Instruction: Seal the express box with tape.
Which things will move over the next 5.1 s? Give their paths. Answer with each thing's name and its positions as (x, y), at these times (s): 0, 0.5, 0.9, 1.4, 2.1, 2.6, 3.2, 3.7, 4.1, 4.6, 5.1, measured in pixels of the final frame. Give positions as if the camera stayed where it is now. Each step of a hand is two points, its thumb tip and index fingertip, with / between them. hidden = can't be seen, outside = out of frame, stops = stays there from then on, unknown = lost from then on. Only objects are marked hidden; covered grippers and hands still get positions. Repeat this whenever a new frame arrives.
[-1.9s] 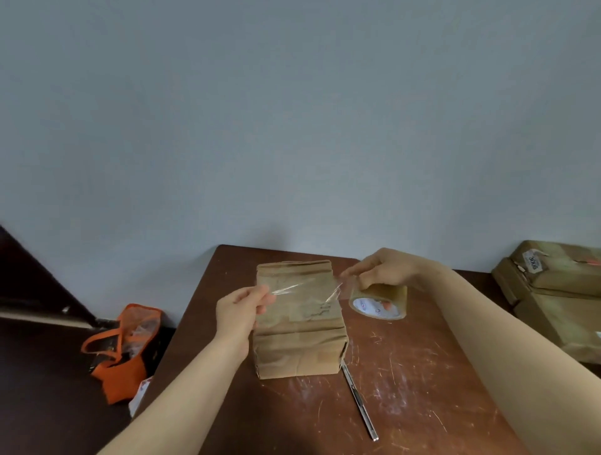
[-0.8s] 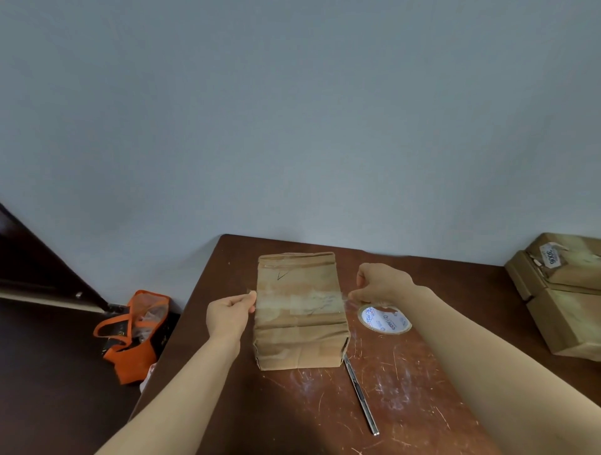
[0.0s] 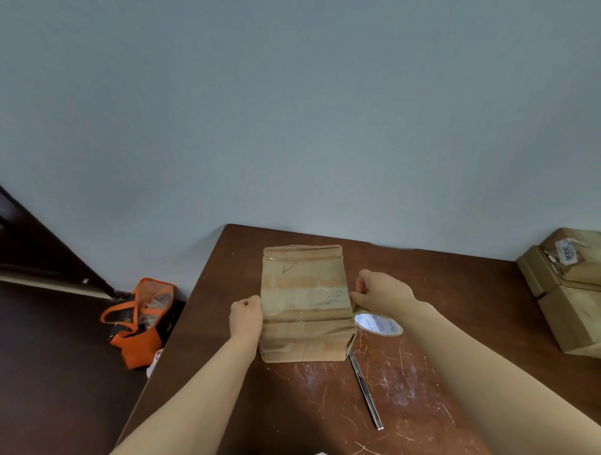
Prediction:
brown cardboard box: (306, 304) (306, 304) (303, 299) (304, 301) (264, 307) (249, 316) (249, 294) (263, 298) (261, 296) (259, 293) (284, 317)
roll of clear packing tape: (377, 321) (376, 323) (376, 323) (375, 327) (316, 335) (222, 280) (254, 319) (290, 376) (277, 364) (274, 360) (241, 295)
left hand: (253, 301)/(260, 308) (288, 287)/(255, 268) (362, 329)/(332, 276) (345, 338)/(317, 279) (263, 364)/(246, 284) (217, 297)/(208, 269) (257, 331)/(195, 268) (256, 342)/(208, 264) (279, 280)/(233, 251) (269, 320)/(234, 257) (228, 295)/(203, 267)
right hand: (352, 291)/(361, 293) (351, 292)/(360, 294) (351, 293)/(361, 294) (350, 293)/(361, 297) (295, 310)/(289, 307) (210, 265)/(218, 244) (240, 290)/(239, 303) (273, 343)/(275, 368) (263, 336)/(263, 357) (257, 333)/(262, 355) (231, 274)/(229, 287)

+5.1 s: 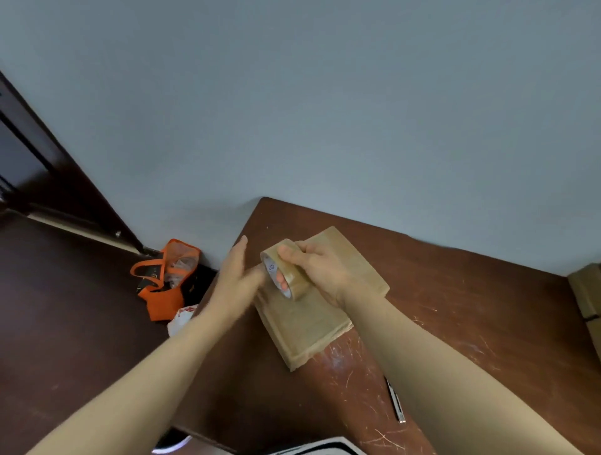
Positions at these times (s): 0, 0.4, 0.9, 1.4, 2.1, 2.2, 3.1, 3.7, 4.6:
brown cardboard box: (319, 298) (316, 292) (318, 292) (320, 290) (316, 287) (320, 295) (302, 259) (308, 260) (306, 282)
roll of clear packing tape: (285, 270) (297, 294) (337, 385) (331, 379) (339, 341) (326, 313) (312, 290) (312, 322) (319, 314)
left hand: (271, 268)/(245, 237) (315, 353)/(259, 289) (312, 358)/(265, 269) (331, 277)/(288, 241) (310, 335)/(299, 266) (298, 320)/(292, 266) (301, 294)/(249, 229) (300, 253)/(268, 214) (293, 281)/(291, 242)
right hand: (278, 248)/(274, 261) (286, 263)/(290, 297) (321, 349)/(324, 378) (317, 345)/(318, 372) (340, 331)/(331, 339) (325, 300)/(317, 308) (297, 256)/(299, 285) (302, 293)/(300, 314) (305, 283)/(308, 297)

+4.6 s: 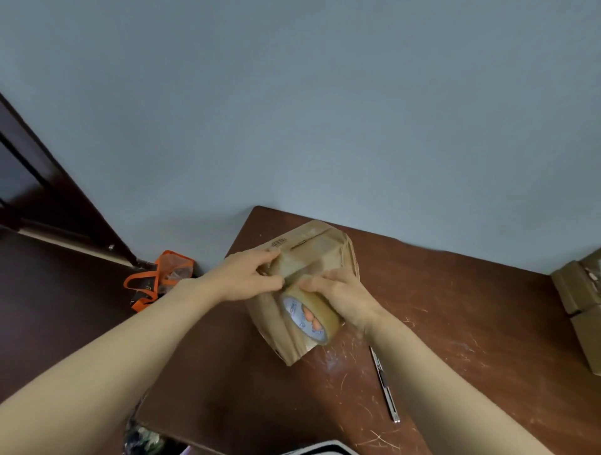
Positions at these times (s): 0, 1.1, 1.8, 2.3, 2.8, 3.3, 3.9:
brown cardboard box: (299, 284) (298, 276) (309, 277) (311, 272) (304, 274) (301, 280) (301, 280)
roll of clear packing tape: (311, 313) (323, 284) (338, 336) (332, 331) (294, 339) (294, 342) (292, 345)
silver utility knife: (385, 386) (385, 386) (385, 386) (391, 375) (394, 369) (410, 356) (315, 318)
left hand: (285, 283)/(283, 247) (316, 313)/(261, 257) (316, 308)/(263, 253) (336, 262)/(295, 234) (325, 306)/(305, 247) (280, 317)/(266, 314) (279, 310)/(286, 316)
right hand: (296, 284)/(300, 297) (307, 255)/(323, 277) (326, 303)/(337, 338) (327, 316)/(321, 324) (376, 346)/(377, 344) (405, 372)/(400, 364) (324, 302)/(330, 317)

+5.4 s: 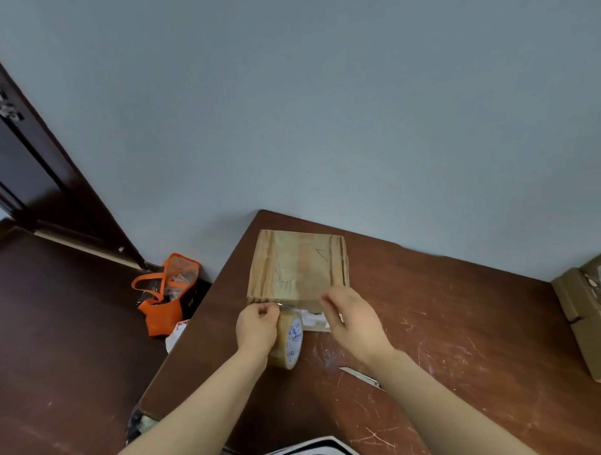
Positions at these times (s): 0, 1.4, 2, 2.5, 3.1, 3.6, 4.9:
roll of clear packing tape: (285, 339) (257, 349) (240, 306) (271, 271) (292, 305) (290, 281) (333, 278)
left hand: (271, 303)/(275, 311) (244, 311)/(249, 314) (221, 271)/(229, 274) (253, 241)/(263, 245) (277, 266)/(293, 275) (272, 242)/(280, 250) (317, 206)/(324, 212)
right hand: (324, 300)/(315, 299) (284, 307)/(275, 270) (266, 259)/(279, 241) (260, 286)/(267, 290) (285, 300)/(297, 323) (313, 263)/(323, 246) (337, 264)/(332, 254)

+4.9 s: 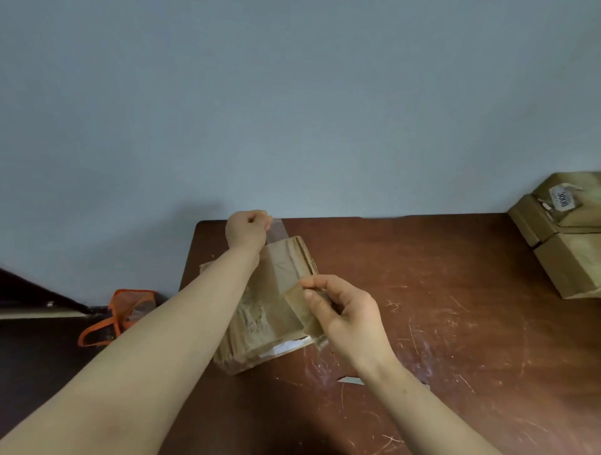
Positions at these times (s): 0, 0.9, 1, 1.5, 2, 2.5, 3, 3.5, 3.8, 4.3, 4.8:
brown cardboard box: (268, 305) (268, 305) (268, 305) (268, 305) (268, 305) (264, 322) (267, 325) (269, 324) (269, 318) (270, 344) (253, 330)
roll of clear packing tape: (307, 314) (303, 310) (301, 312) (300, 310) (301, 311) (301, 324) (332, 405) (325, 387) (324, 383) (340, 378) (276, 295)
left hand: (261, 213)/(272, 220) (269, 241)/(260, 243) (267, 248)/(242, 232) (297, 229)/(280, 256) (282, 248)/(279, 228) (262, 281)/(278, 261) (271, 278)/(282, 264) (340, 296)/(293, 256) (355, 321)/(299, 265) (280, 343)/(271, 285) (289, 346)/(250, 256)
right hand: (307, 295)/(298, 288) (299, 284)/(290, 275) (298, 286)/(289, 277) (298, 281)/(288, 277) (293, 275)/(284, 282) (299, 300)/(307, 328) (324, 367)/(325, 398) (317, 348)/(321, 376) (317, 346)/(315, 373) (334, 352)/(326, 370) (262, 266)/(266, 297)

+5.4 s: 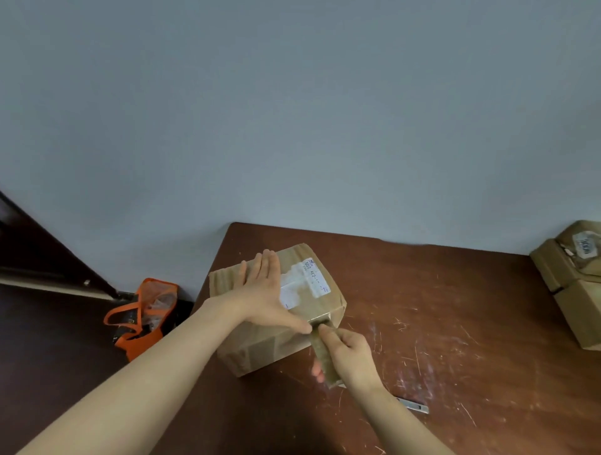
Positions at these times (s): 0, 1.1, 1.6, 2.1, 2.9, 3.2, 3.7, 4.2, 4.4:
brown cardboard box: (277, 308) (286, 329) (271, 288) (272, 282) (275, 272) (271, 280) (266, 316) (267, 306) (270, 300)
roll of clear packing tape: (327, 356) (336, 315) (291, 238) (318, 329) (317, 340) (318, 338) (307, 273) (297, 260) (312, 307)
left hand: (313, 322)/(273, 250) (285, 311)/(288, 272) (302, 318)/(272, 252) (304, 309)/(274, 253) (329, 270)/(309, 237) (292, 325)/(284, 252) (279, 269)/(284, 262) (293, 327)/(277, 247) (297, 320)/(276, 243)
right hand: (322, 326)/(319, 356) (335, 291)/(324, 309) (288, 208)/(286, 236) (313, 293)/(308, 321) (310, 309)/(305, 330) (307, 306)/(305, 331) (296, 246)/(289, 268) (287, 232)/(278, 256) (305, 266)/(293, 300)

